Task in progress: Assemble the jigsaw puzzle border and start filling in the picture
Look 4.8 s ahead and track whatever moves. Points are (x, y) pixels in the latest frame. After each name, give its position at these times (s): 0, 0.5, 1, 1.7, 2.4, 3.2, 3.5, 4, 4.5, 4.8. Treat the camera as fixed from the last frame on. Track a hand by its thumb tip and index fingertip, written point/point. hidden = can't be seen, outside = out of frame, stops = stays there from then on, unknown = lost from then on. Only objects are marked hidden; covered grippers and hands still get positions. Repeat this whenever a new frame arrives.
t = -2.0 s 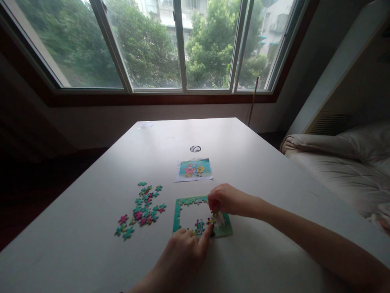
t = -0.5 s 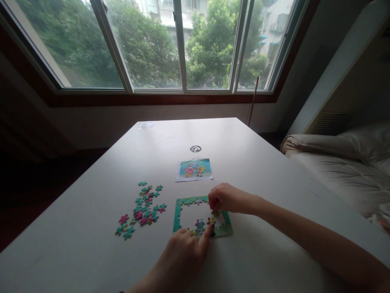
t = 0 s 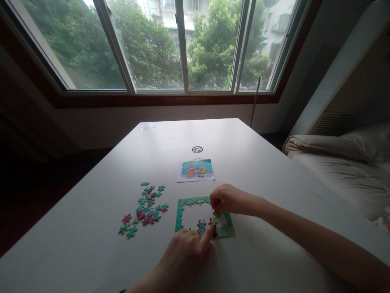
yellow-green jigsaw piece: hidden hidden hidden hidden (142, 213) (142, 201) (142, 199) (143, 200) (142, 200) (181, 202)
left hand: (202, 243)/(212, 228) (196, 234)/(197, 237) (134, 194)/(133, 197) (128, 220)/(133, 218) (133, 216)/(138, 216) (136, 201)/(140, 203) (138, 201)/(140, 199) (136, 204)/(142, 202) (137, 201)/(136, 203) (175, 198)/(175, 203)
right hand: (217, 211)/(215, 212) (218, 209)/(216, 211) (218, 210)/(216, 214) (218, 210)/(216, 214) (217, 210)/(216, 213) (216, 211)/(216, 214) (216, 211)/(216, 214) (217, 211)/(217, 214) (217, 209)/(216, 213) (206, 202)/(206, 207)

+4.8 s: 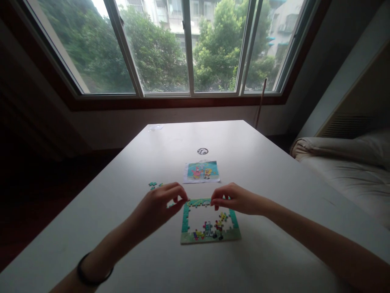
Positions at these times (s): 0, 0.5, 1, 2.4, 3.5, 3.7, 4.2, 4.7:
yellow-green jigsaw piece: (188, 203) (208, 217) (217, 216) (218, 216) hidden hidden hidden (217, 215)
left hand: (183, 199)/(182, 203) (204, 225)/(209, 230) (209, 241)/(219, 229) unknown
right hand: (213, 204)/(213, 209) (208, 216)/(210, 215) (218, 210)/(219, 211) (226, 220)/(223, 213) (220, 195)/(225, 196) (218, 186)/(224, 192) (226, 172)/(228, 178) (226, 173)/(228, 178)

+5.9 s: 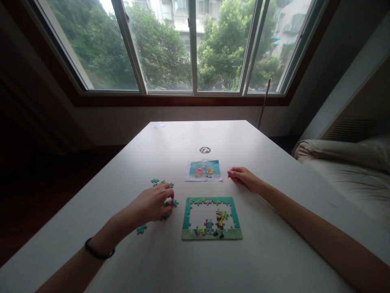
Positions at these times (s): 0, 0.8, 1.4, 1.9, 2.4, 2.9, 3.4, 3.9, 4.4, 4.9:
teal jigsaw piece: (174, 203) (175, 203) (190, 206) (201, 216) (204, 222) (204, 225) (205, 222) (205, 221) (205, 221) (206, 217)
left hand: (170, 206)/(172, 203) (170, 205)/(170, 203) (188, 207)/(187, 207) (200, 217)/(194, 210) (203, 224)/(196, 214) (204, 225)/(196, 214) (204, 222)/(197, 215) (203, 221)/(197, 216) (203, 220)/(199, 218) (205, 215)/(199, 214)
right hand: (228, 172)/(229, 178) (227, 173)/(229, 179) (217, 184)/(220, 189) (208, 210)/(208, 210) (209, 218)/(208, 220) (208, 220)/(208, 223) (210, 218)/(210, 221) (211, 218)/(210, 220) (210, 217)/(210, 220) (210, 213)/(210, 215)

